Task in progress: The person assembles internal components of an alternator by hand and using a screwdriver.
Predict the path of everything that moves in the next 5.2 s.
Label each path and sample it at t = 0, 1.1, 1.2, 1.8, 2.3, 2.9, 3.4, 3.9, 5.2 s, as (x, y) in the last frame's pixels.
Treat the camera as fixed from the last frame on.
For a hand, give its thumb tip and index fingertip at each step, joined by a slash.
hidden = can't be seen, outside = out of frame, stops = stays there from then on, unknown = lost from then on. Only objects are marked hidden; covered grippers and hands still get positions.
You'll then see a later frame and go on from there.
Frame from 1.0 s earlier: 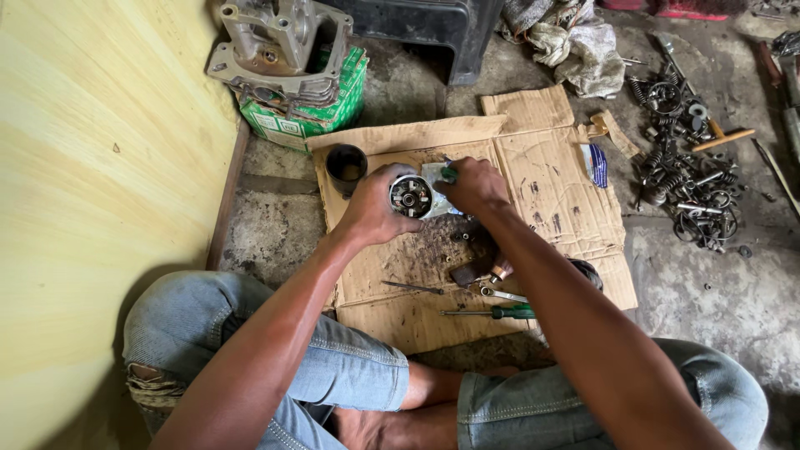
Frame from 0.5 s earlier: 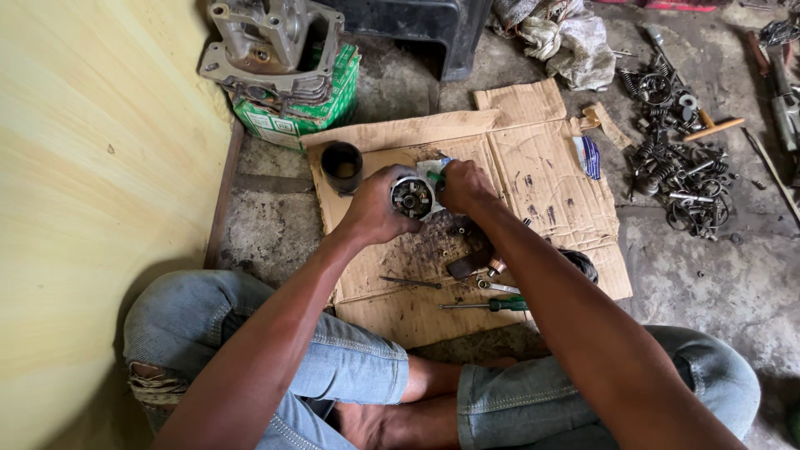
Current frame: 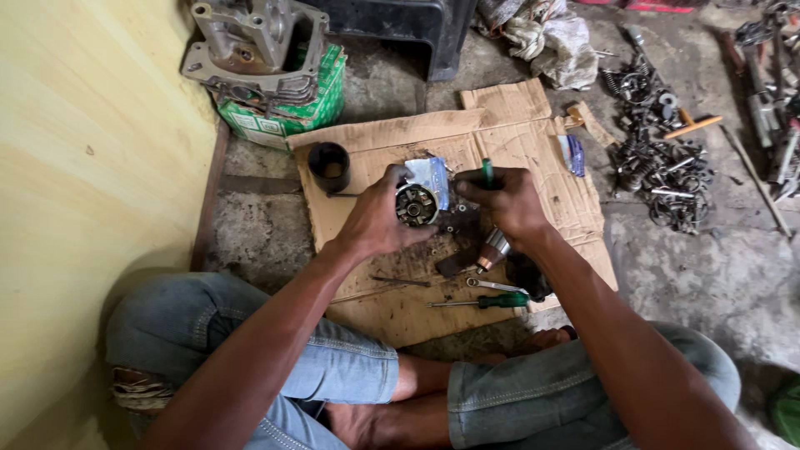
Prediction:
round metal alternator housing: (416, 205) (432, 196) (435, 197) (435, 198) (436, 199) (435, 198) (437, 196) (436, 195) (435, 206)
small green-handled screwdriver: (488, 174) (467, 190) (466, 191) (457, 193) (445, 194) (450, 186) (448, 189) (444, 194) (457, 206)
left hand: (431, 231)/(405, 173) (443, 227)/(437, 165) (441, 227)/(439, 166) (447, 226)/(441, 167) (446, 228)/(437, 172) (437, 225)/(434, 167) (449, 222)/(437, 166) (449, 223)/(437, 168) (443, 222)/(447, 185)
right hand: (459, 190)/(475, 183) (445, 187)/(449, 178) (445, 191)/(449, 179) (446, 193)/(448, 183) (457, 194)/(450, 177) (448, 191)/(457, 180) (450, 194)/(451, 176) (452, 197)/(451, 181) (453, 205)/(445, 192)

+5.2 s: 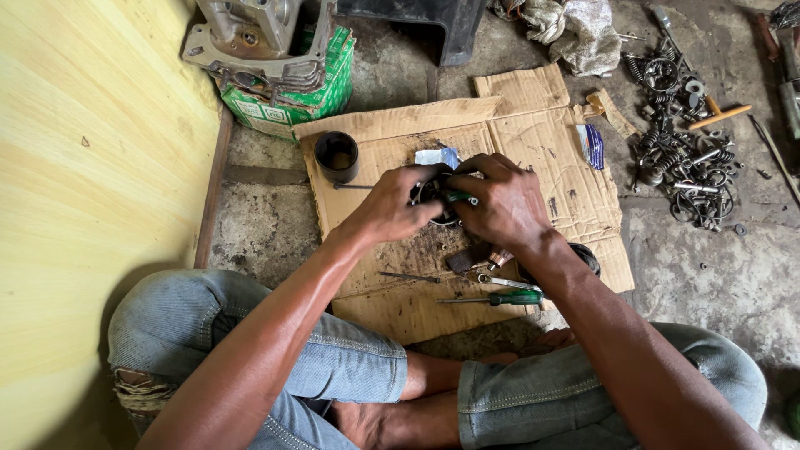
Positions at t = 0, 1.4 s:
left hand: (445, 214)/(449, 175) (436, 194)/(440, 169)

